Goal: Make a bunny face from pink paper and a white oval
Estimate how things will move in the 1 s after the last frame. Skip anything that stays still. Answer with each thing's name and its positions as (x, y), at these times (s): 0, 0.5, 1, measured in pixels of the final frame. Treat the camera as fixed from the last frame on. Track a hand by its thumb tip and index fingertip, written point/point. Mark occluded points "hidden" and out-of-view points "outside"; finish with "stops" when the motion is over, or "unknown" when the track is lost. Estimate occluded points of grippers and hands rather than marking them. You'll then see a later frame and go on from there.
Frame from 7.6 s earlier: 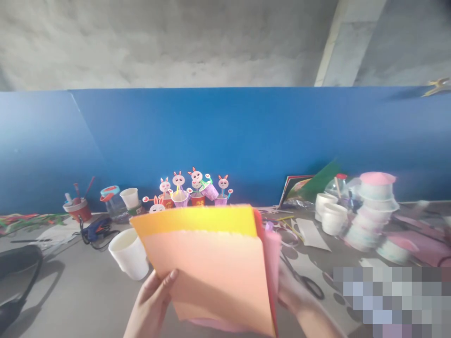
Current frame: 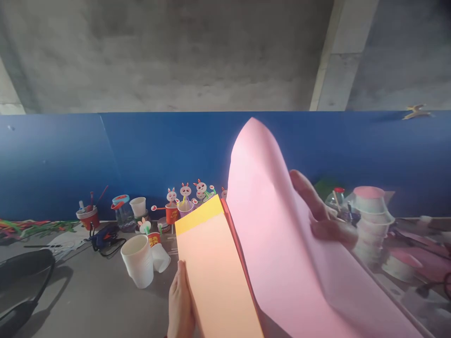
pink paper sheet: (289, 249) (288, 280) (277, 281)
right hand: (307, 217)/(287, 172) (275, 240)/(260, 215) (275, 235)/(262, 215)

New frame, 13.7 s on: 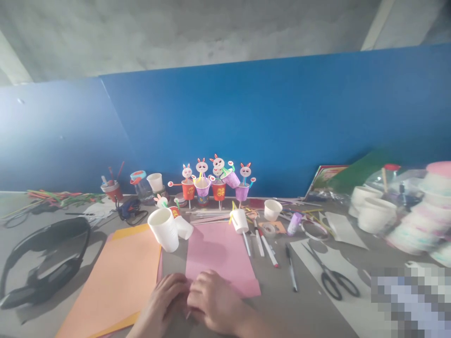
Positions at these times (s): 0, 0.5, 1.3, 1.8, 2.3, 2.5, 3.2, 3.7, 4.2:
pink paper strip: hidden hidden (194, 317) (206, 314) (215, 323) (218, 319) (228, 319) (230, 316) (238, 289)
left hand: (185, 297)/(193, 294) (182, 298)/(193, 291) (191, 286)/(194, 291) (196, 284)/(196, 287) (200, 277)/(216, 263) (199, 276)/(215, 263) (202, 276)/(216, 263) (218, 282)/(218, 259) (221, 276)/(229, 255)
right hand: (186, 317)/(192, 309) (185, 313)/(190, 317) (199, 317)/(198, 322) (209, 304)/(204, 309) (213, 313)/(212, 316) (218, 301)/(214, 301) (232, 304)/(224, 313) (236, 299)/(233, 306) (244, 302)/(242, 311)

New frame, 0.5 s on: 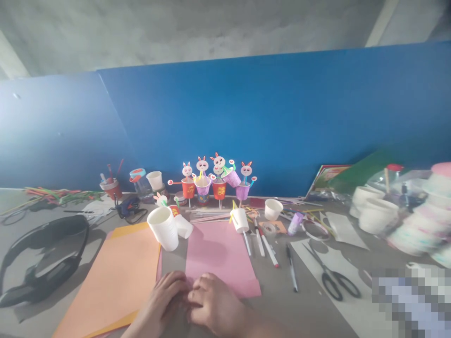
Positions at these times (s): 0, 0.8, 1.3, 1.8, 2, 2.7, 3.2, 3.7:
pink paper strip: hidden (194, 316) (205, 314) (215, 323) (218, 319) (228, 319) (230, 316) (238, 289)
left hand: (181, 297)/(193, 290) (191, 285)/(194, 290) (196, 284)/(196, 286) (199, 276)/(216, 262) (199, 275)/(215, 262) (202, 275)/(216, 262) (218, 282)/(218, 258) (221, 275)/(229, 254)
right hand: (184, 312)/(190, 317) (198, 316)/(197, 321) (209, 303)/(204, 309) (213, 313)/(212, 316) (218, 300)/(214, 301) (232, 304)/(224, 313) (236, 299)/(233, 306) (244, 302)/(242, 311)

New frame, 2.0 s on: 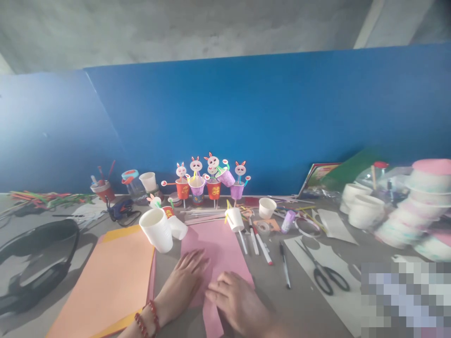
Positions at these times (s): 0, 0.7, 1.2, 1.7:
pink paper strip: (212, 319) (222, 319) (225, 315) (233, 288)
left hand: (194, 276)/(210, 262) (197, 276)/(211, 262) (213, 282)/(213, 259) (216, 275)/(224, 254)
right hand: (212, 301)/(208, 301) (227, 303)/(219, 313) (230, 299)/(228, 305) (238, 301)/(236, 310)

